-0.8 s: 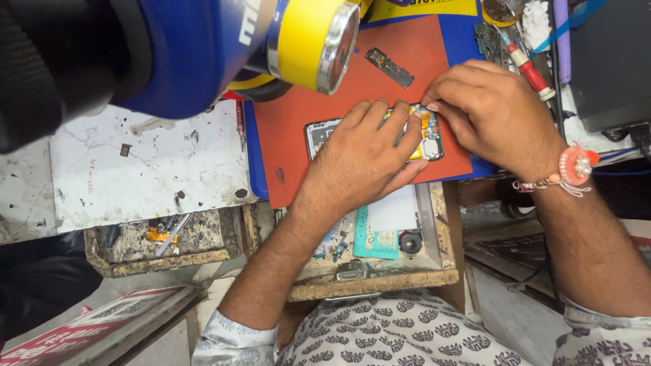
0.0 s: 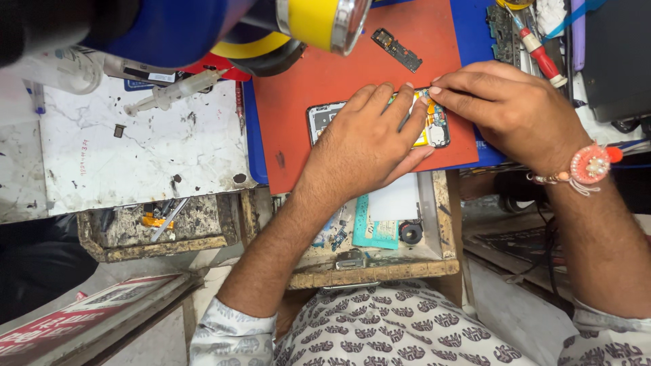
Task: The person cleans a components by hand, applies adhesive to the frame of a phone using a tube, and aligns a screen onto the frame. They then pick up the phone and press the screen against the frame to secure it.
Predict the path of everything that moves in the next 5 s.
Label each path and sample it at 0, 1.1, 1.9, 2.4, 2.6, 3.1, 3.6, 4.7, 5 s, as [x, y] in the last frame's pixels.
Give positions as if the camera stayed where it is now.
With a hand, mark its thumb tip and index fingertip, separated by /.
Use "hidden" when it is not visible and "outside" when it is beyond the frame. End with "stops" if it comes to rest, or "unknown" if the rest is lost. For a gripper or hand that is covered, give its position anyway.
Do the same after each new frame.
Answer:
opened smartphone with exposed battery: [378, 124] [378, 125] [379, 125] [379, 124] [382, 129] [377, 148] [370, 148] [368, 173] [401, 175]
left hand: [429, 153]/[418, 100] [428, 153]/[417, 100] [431, 152]/[419, 99] [428, 155]/[418, 106] [426, 167]/[419, 119] [399, 207]/[413, 144] [407, 195]/[420, 132] [381, 227]/[387, 204] [410, 248]/[409, 232]
right hand: [465, 107]/[438, 92] [462, 100]/[435, 88] [459, 106]/[435, 90] [457, 94]/[446, 82] [454, 118]/[445, 78] [440, 196]/[446, 135] [429, 187]/[425, 165] [434, 229]/[431, 215] [450, 249]/[457, 235]

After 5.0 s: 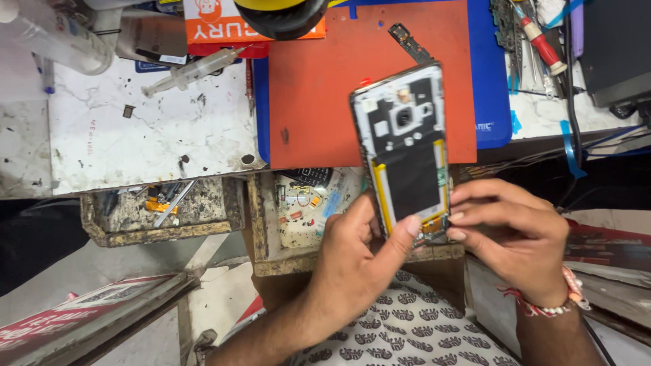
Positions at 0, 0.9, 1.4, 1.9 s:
opened smartphone with exposed battery: [404, 155] [465, 122] [503, 117] [539, 130]
left hand: [414, 222]/[412, 209] [480, 215]/[474, 193] [486, 215]/[482, 180] [501, 237]/[503, 136]
right hand: [451, 228]/[458, 213] [515, 211]/[529, 206] [518, 213]/[530, 199] [521, 227]/[538, 207]

